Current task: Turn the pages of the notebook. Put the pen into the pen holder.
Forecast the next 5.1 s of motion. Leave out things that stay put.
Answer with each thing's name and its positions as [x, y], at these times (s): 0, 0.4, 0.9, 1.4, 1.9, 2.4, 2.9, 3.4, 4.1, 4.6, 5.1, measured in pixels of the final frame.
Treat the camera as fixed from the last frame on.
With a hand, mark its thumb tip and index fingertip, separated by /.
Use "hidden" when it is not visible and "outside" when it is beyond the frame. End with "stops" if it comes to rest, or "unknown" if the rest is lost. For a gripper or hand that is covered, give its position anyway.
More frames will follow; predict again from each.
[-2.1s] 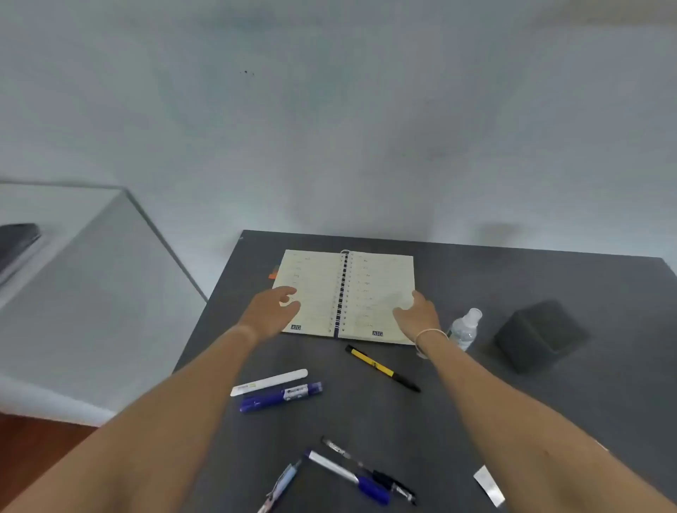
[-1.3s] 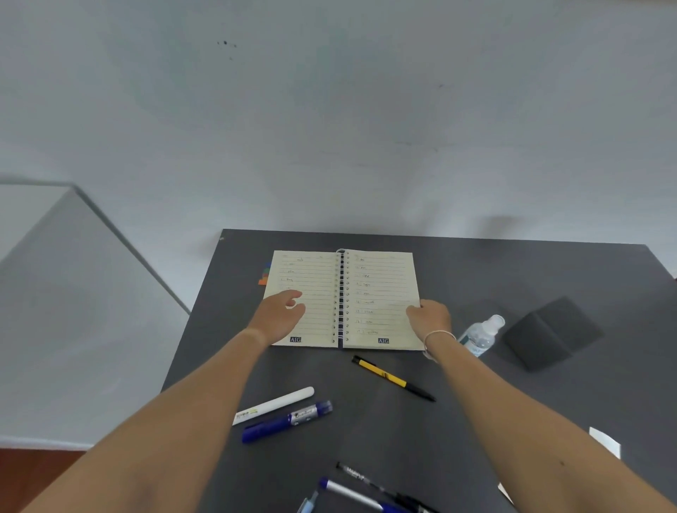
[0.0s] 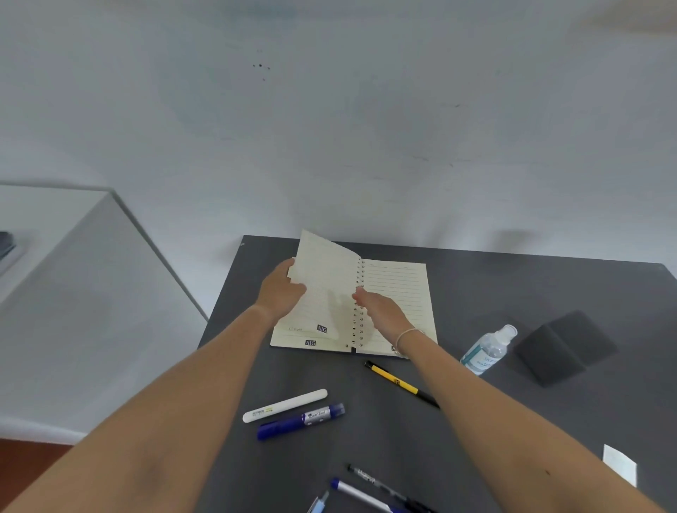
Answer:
spiral notebook page: [325, 288] [326, 298] [318, 302] stops
white highlighter: [286, 405] [286, 405] [286, 405] [286, 405] [286, 400] [295, 401] [295, 413] [316, 380] [567, 282] [567, 301] [561, 333]
thick blue marker: [301, 421] [301, 421] [301, 421] [301, 421] [301, 421] [311, 417] [307, 417] [326, 374] [580, 268] [578, 289] [576, 332]
yellow and black pen: [403, 385] [403, 385] [403, 385] [403, 385] [400, 389] [401, 426] [410, 478] [430, 427] [675, 302] [630, 316] [606, 347]
black and clear pen: [396, 494] [396, 494] [396, 494] [396, 494] [396, 494] [396, 494] [391, 476] [421, 416] [647, 300] [612, 312] [582, 324]
left hand: [302, 287]/[300, 263] [301, 320]/[309, 285] [316, 340]/[323, 315] [302, 378]/[306, 360] [279, 403]/[285, 396] [310, 423]/[301, 414] [296, 437]/[288, 422] [323, 390]/[314, 394] [585, 265]/[581, 258] [583, 289]/[583, 277] [579, 287]/[572, 267]
right hand: [357, 288]/[352, 295] [386, 315]/[391, 301] [394, 334]/[395, 314] [394, 359]/[394, 350] [400, 388]/[398, 387] [393, 433]/[395, 437] [393, 494]/[399, 488] [422, 440]/[423, 431] outside/[655, 283] [632, 309]/[627, 298] [645, 310]/[641, 294]

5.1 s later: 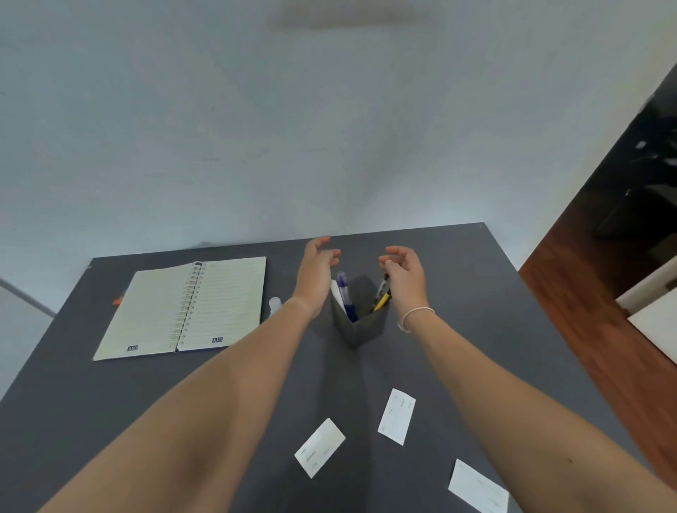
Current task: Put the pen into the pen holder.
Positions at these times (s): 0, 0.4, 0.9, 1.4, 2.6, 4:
light blue patterned pen: outside outside outside outside [329, 274] [343, 295]
white marker with blue cap: [193, 479] [193, 479] [193, 479] [188, 466] [377, 279] [366, 294]
left hand: [331, 254]/[333, 237] [281, 249]/[288, 231] [89, 407]/[110, 384] outside [329, 271]/[331, 276] [328, 326]/[319, 296]
right hand: [391, 264]/[385, 252] [360, 259]/[352, 250] [193, 416]/[183, 403] outside/[168, 494] [396, 279]/[391, 262] [396, 329]/[401, 302]

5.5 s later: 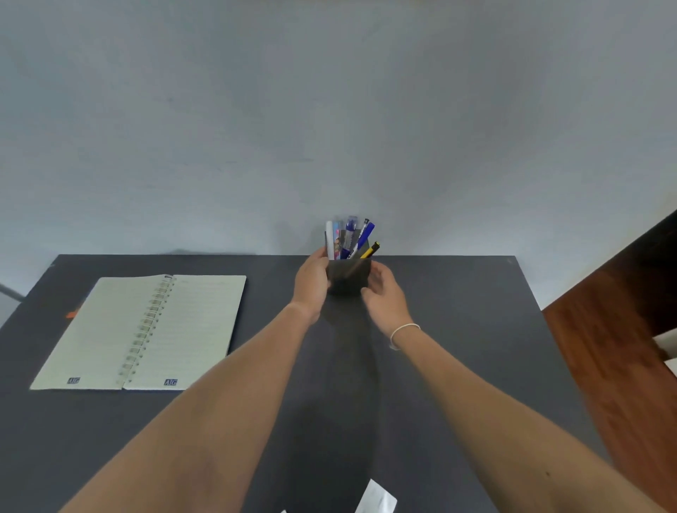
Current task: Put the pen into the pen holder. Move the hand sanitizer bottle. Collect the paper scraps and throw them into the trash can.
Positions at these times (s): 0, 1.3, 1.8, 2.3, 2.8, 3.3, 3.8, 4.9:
hand sanitizer bottle: [250, 379] [250, 379] [249, 376] [337, 319] [400, 272] [386, 256] stops
white paper scrap: [376, 500] [376, 500] [376, 500] [376, 500] [376, 500] [376, 500] [376, 500] [367, 512]
left hand: [338, 261]/[353, 248] [255, 279]/[265, 263] [186, 349]/[201, 329] [270, 344]/[275, 323] [338, 347]/[333, 318] [338, 349]/[332, 321] [335, 353]/[331, 326] outside/[288, 493]
right hand: [364, 294]/[365, 263] [305, 353]/[305, 319] [228, 386]/[233, 368] [332, 309]/[334, 302] [401, 257]/[402, 255] [389, 246]/[386, 239] [393, 253]/[398, 234] outside/[368, 472]

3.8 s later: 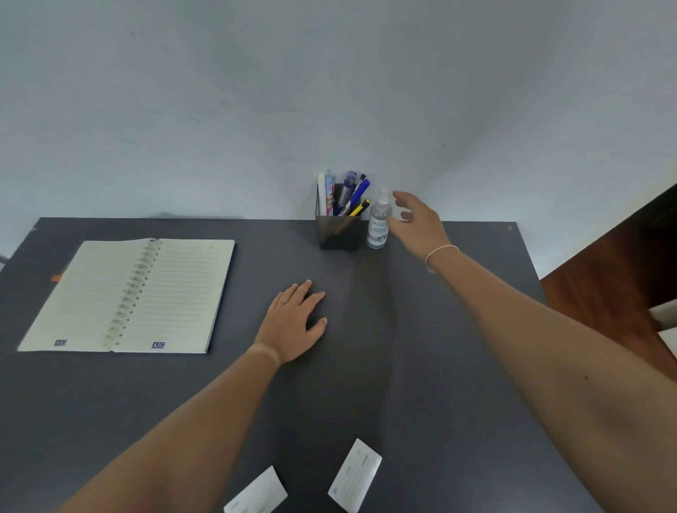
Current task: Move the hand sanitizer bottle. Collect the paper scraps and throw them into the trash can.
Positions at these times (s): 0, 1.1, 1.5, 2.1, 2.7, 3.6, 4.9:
white paper scrap: [257, 494] [265, 485] [269, 475] [265, 485] [271, 496] [278, 490] [315, 496]
white paper scrap: [355, 476] [352, 469] [347, 501] [344, 494] [351, 485] [331, 499] [322, 501]
left hand: [325, 317]/[321, 291] [269, 508]/[275, 450] [253, 503]/[264, 457] outside/[263, 486] [251, 509]/[269, 464] [259, 499]/[284, 479] [308, 510]/[324, 479]
right hand: [386, 214]/[393, 194] [337, 487]/[354, 431] outside/[356, 469] [344, 508]/[349, 469] [350, 506]/[358, 447] outside/[329, 476] [345, 497]/[348, 483]

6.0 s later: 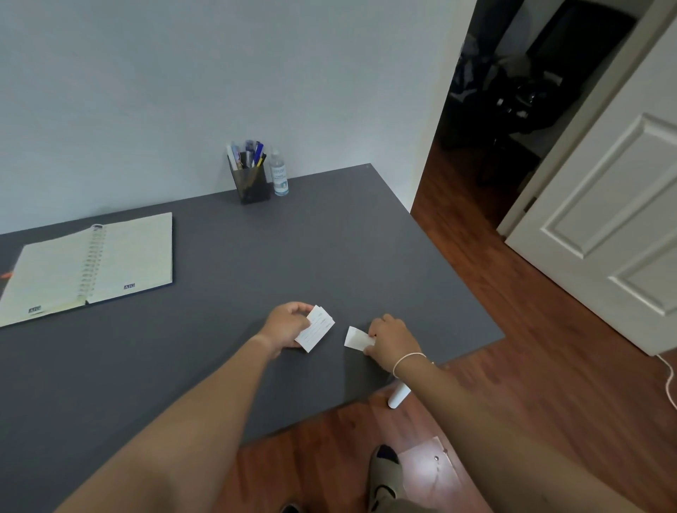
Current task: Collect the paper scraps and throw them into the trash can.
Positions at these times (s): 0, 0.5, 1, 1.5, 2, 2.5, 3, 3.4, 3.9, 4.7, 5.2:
white paper scrap: [314, 328] [305, 324] [296, 306] [309, 308] [310, 308] [347, 286] [414, 226] [414, 229] [394, 257] [395, 271] [395, 271]
white paper scrap: [316, 328] [308, 324] [298, 307] [312, 308] [312, 308] [347, 286] [414, 226] [414, 229] [394, 257] [395, 271] [395, 271]
long white paper scrap: [363, 342] [347, 331] [329, 307] [315, 308] [313, 307] [348, 283] [419, 220] [416, 224] [395, 254] [395, 271] [395, 271]
left hand: [305, 324]/[317, 312] [295, 320]/[308, 309] [287, 303]/[296, 289] [304, 304]/[313, 290] [304, 304]/[316, 289] [335, 277]/[344, 269] [394, 229]/[395, 222] [401, 209]/[392, 202] [397, 211]/[389, 199] [396, 212]/[389, 201] [396, 206]/[387, 202]
right hand: [369, 345]/[373, 330] [355, 339]/[355, 332] [345, 300]/[330, 291] [327, 297]/[321, 291] [321, 299]/[317, 292] [358, 278]/[357, 276] [430, 216]/[432, 214] [426, 217]/[426, 214] [400, 244]/[399, 243] [401, 242]/[400, 244] [409, 200]/[408, 201]

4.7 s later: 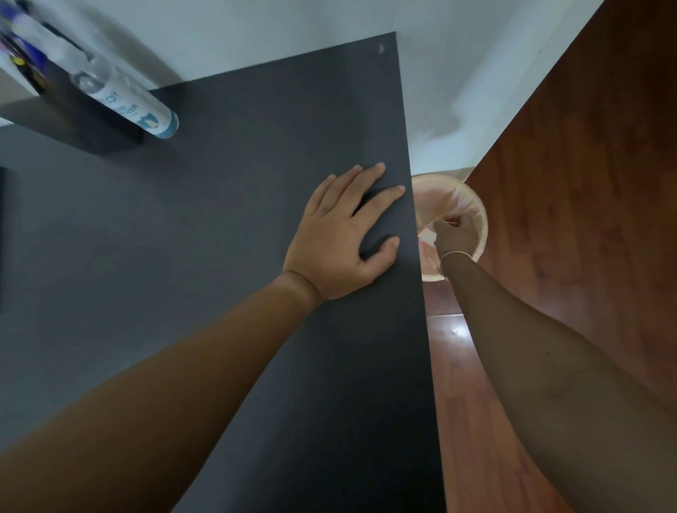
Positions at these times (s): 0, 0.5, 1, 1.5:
left hand: [392, 235]/[394, 185] [373, 247]/[376, 203] [125, 332]/[138, 266] outside/[30, 338]
right hand: [438, 223]/[440, 219] [457, 181]/[459, 174] [226, 271]/[240, 244] [61, 395]/[89, 349]

